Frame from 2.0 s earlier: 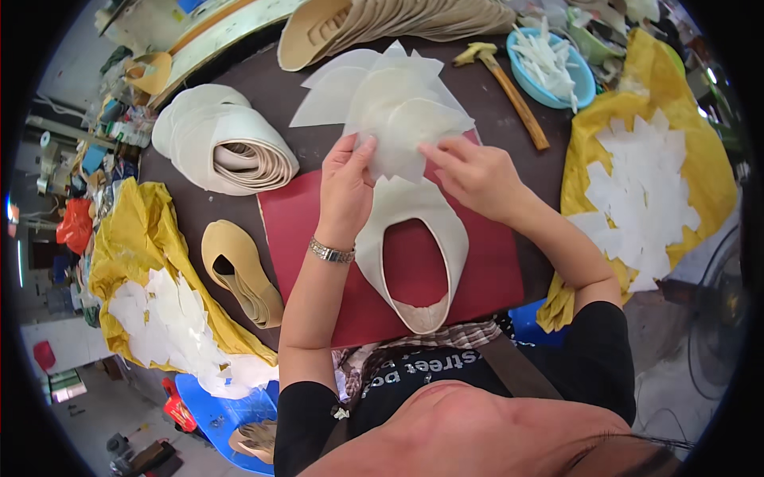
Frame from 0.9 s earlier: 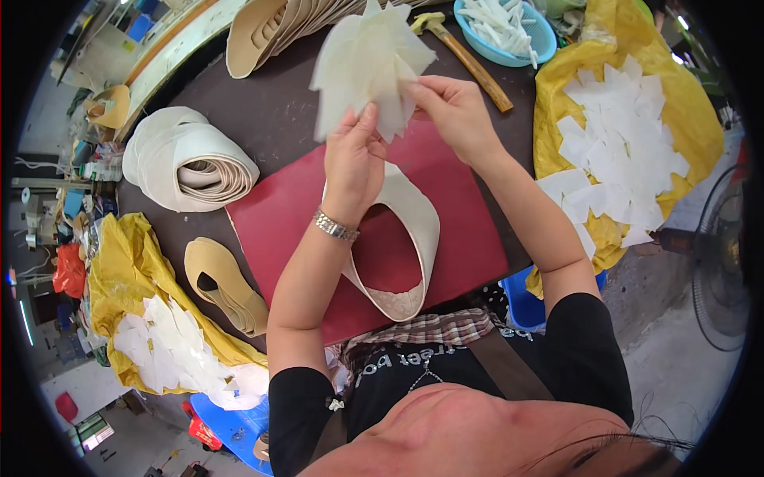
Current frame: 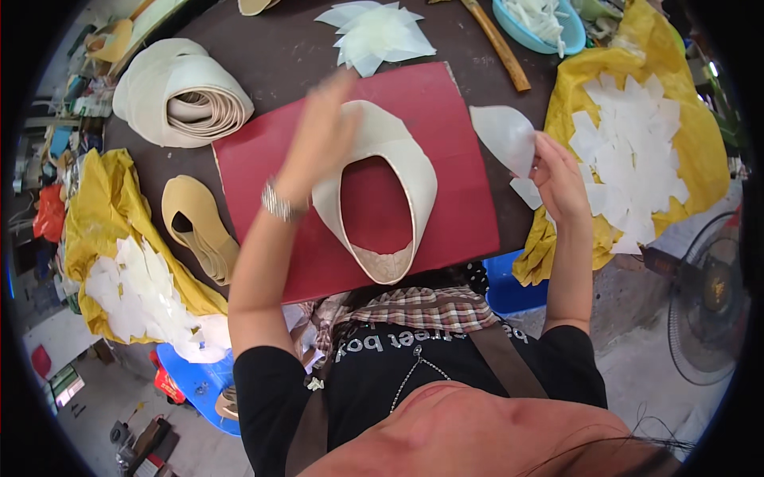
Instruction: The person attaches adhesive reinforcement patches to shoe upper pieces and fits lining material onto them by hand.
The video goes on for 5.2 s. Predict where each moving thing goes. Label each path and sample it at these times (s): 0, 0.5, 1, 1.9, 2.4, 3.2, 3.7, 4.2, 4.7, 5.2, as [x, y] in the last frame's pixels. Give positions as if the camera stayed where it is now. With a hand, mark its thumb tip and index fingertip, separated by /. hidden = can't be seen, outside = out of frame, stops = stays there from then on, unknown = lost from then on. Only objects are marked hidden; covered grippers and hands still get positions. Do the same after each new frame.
translucent half-moon toe patch: [505, 136] [356, 176] [343, 116] [362, 144] [362, 71] stops
cream shoe upper: [376, 185] [376, 185] [376, 185] [372, 205] [377, 123] stops
long white heel patch: hidden hidden hidden hidden hidden [567, 182] [572, 186] [575, 197] [600, 209] [576, 177]
left hand: [358, 110]/[350, 75] [321, 170]/[323, 162] [318, 123]/[326, 144] [332, 190]/[339, 166] [303, 83]/[297, 83] [545, 170]/[553, 152] [529, 168]/[539, 166] [564, 164]/[573, 158] [579, 213]/[588, 205] [572, 174]/[570, 178]
right hand: [538, 143]/[517, 133] [384, 219]/[365, 166] [365, 111]/[378, 125] [407, 187]/[396, 158] [571, 186]/[573, 174] [582, 195]/[588, 187] [581, 188]/[594, 182] [584, 215]/[586, 210] [600, 218]/[617, 206] [595, 198]/[596, 196]

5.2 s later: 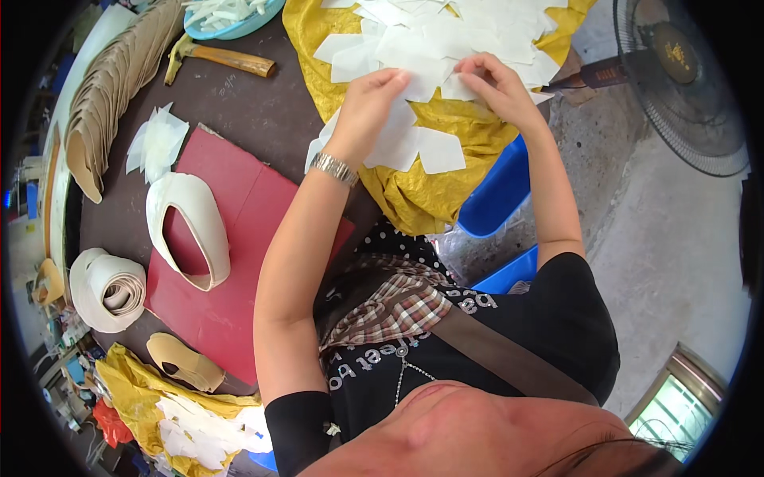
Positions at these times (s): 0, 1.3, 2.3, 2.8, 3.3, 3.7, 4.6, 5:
translucent half-moon toe patch: [161, 193] [160, 189] [149, 194] [149, 235] [152, 272] [152, 279] stops
cream shoe upper: [187, 229] [173, 238] [164, 243] [217, 236] [177, 274] [179, 284] stops
long white heel patch: [418, 81] [247, 249] [212, 259] [217, 238] hidden hidden hidden hidden
small white foam strip: hidden hidden hidden hidden hidden outside [227, 212] [245, 215]
left hand: [404, 84]/[413, 87] [210, 275]/[194, 252] [186, 281]/[174, 259] [235, 278]/[232, 262] [205, 317]/[159, 298] [250, 271]/[214, 237] [237, 222]/[228, 213] [221, 308]/[183, 312]
right hand: [464, 80]/[464, 76] [239, 252]/[228, 245] [195, 268]/[192, 229] [190, 246]/[185, 180] outside outside [256, 94]/[238, 72] [252, 223]/[253, 223]

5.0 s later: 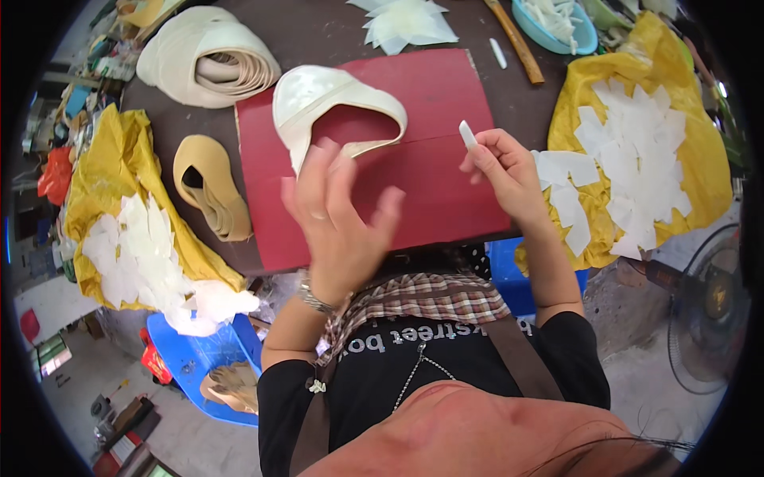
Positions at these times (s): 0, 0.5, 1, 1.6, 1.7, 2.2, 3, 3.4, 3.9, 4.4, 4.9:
translucent half-moon toe patch: [304, 89] [342, 132] [345, 132] [347, 131] [347, 132] [348, 113] [350, 83] [399, 95] stops
cream shoe upper: [334, 116] [351, 166] [360, 164] [365, 164] [367, 163] [444, 112] [410, 130] [431, 137] [433, 145] stops
long white heel patch: hidden [358, 202] [374, 195] [380, 187] [386, 184] [439, 121] hidden hidden hidden hidden hidden
small white foam strip: [469, 138] [349, 170] [369, 154] [374, 155] [377, 154] [411, 94] hidden hidden hidden hidden hidden
tan shoe lining: [210, 185] [210, 185] [210, 185] [210, 185] [210, 185] [210, 185] [210, 185] [210, 212] [203, 203] [236, 84] [340, 154]
left hand: [376, 173]/[356, 139] [364, 185]/[360, 165] [362, 171]/[362, 158] [360, 171]/[359, 157] [360, 170]/[357, 153] [310, 137]/[307, 127] [334, 193]/[290, 159] [222, 262]/[207, 264] [176, 238]/[185, 229] [215, 120]/[221, 94] [337, 195]/[343, 175]
right hand: [472, 148]/[464, 148] [362, 165]/[364, 157] [378, 159]/[391, 148] [389, 151]/[397, 139] [394, 148]/[407, 136] [428, 105]/[417, 108] [443, 215]/[458, 214] [424, 206]/[441, 203] [224, 217]/[222, 224] [328, 259]/[314, 235] [393, 193]/[392, 175]

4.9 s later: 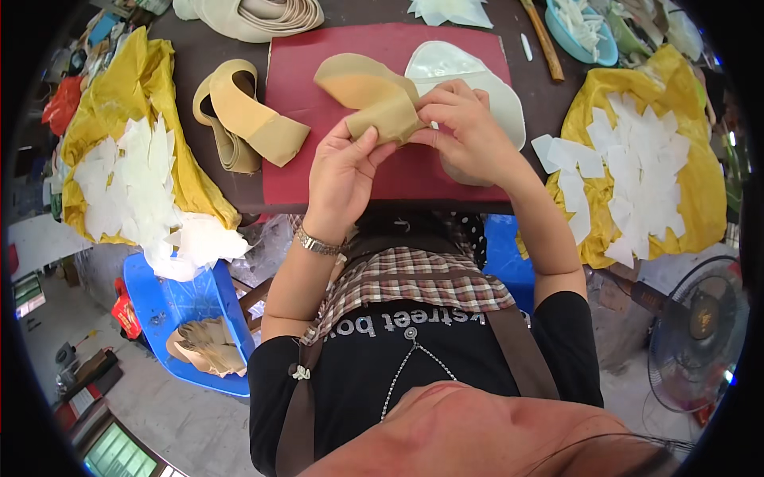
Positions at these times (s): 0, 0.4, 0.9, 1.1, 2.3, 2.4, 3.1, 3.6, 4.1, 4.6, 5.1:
translucent half-moon toe patch: [439, 58] hidden hidden hidden hidden hidden hidden hidden hidden [402, 30] [450, 60]
cream shoe upper: [472, 101] [505, 143] [486, 130] [483, 134] [418, 87] [411, 98] [361, 91] [384, 81] [386, 80] [409, 102] [447, 121]
long white heel patch: hidden [505, 163] [491, 140] [488, 150] [417, 102] [409, 112] hidden hidden hidden hidden hidden
tan shoe lining: [372, 98] [394, 100] [423, 107] [423, 116] [370, 62] [373, 62] [379, 117] [383, 113] [388, 114] [413, 111] [453, 124]
left hand: [368, 126]/[377, 110] [387, 124]/[409, 113] [446, 135]/[479, 140] [466, 168]/[483, 162] [405, 127]/[409, 115] [401, 144]/[403, 124] [400, 177]/[426, 150] [398, 175]/[426, 155] [404, 177]/[428, 132] [430, 179]/[426, 147] [435, 135]/[452, 96]
right hand: [421, 137]/[424, 122] [497, 182]/[492, 165] [486, 137]/[475, 116] [483, 149]/[476, 120] [403, 163]/[438, 69] [413, 165]/[426, 75] [418, 134]/[438, 122] [427, 113]/[427, 106] [429, 100]/[432, 90] [412, 84]/[418, 83] [484, 128]/[465, 112]

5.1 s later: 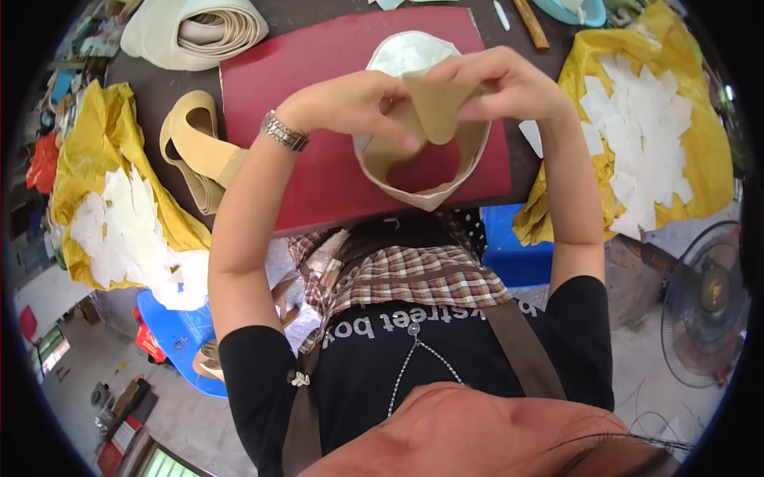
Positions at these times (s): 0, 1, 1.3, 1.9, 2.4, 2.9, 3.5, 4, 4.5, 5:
cream shoe upper: [420, 119] [406, 115] [410, 110] [404, 99] [380, 126] [379, 113] [431, 98] [419, 113] [423, 105] [417, 103]
tan shoe lining: [427, 119] [392, 127] [401, 123] [396, 100] [382, 145] [398, 139] [422, 104] [410, 118] [414, 112] [405, 110]
left hand: [407, 140]/[422, 88] [394, 138]/[387, 125] [395, 140]/[393, 121] [370, 113]/[353, 118] [382, 176]/[351, 127] [405, 159]/[395, 138] [448, 131]/[444, 139] [416, 110]/[418, 108] [416, 133]/[407, 116] [398, 128]/[389, 117]
right hand: [460, 127]/[436, 111] [468, 178]/[457, 143] [448, 175]/[439, 138] [437, 172]/[413, 138] [397, 116]/[382, 115] [392, 105]/[385, 104] [439, 154]/[459, 153] [421, 194]/[467, 145] [414, 202]/[437, 131] [406, 192]/[433, 130]

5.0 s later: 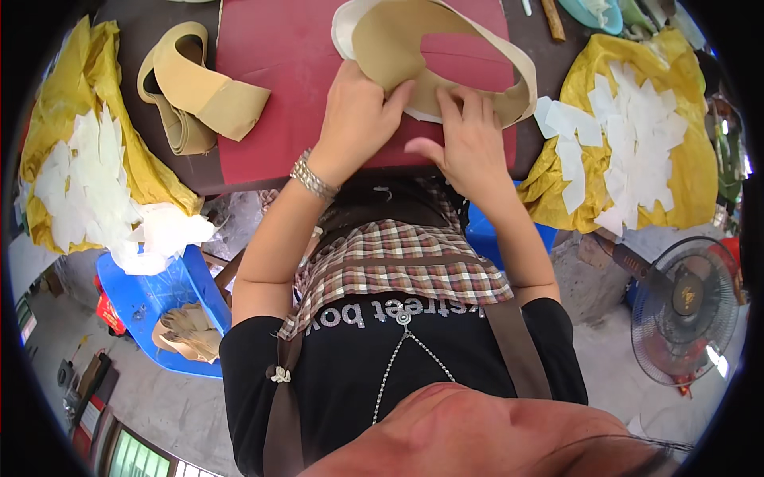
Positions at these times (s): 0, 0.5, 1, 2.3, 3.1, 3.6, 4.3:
cream shoe upper: [434, 57] [449, 58] [465, 75] [394, 115] [398, 114] [430, 128] [428, 48]
tan shoe lining: [420, 62] [480, 58] [441, 78] [388, 136] [399, 107] [425, 127] [434, 64]
left hand: [412, 78]/[402, 67] [444, 108]/[443, 85] [436, 77]/[423, 72] [351, 118]/[353, 81] [344, 140]/[382, 77] [399, 49]/[405, 40] outside
right hand: [406, 150]/[444, 88] [508, 83]/[500, 87] [421, 148]/[473, 97] [396, 121]/[396, 97] [413, 72]/[448, 60] [442, 71]/[448, 65] [452, 4]/outside

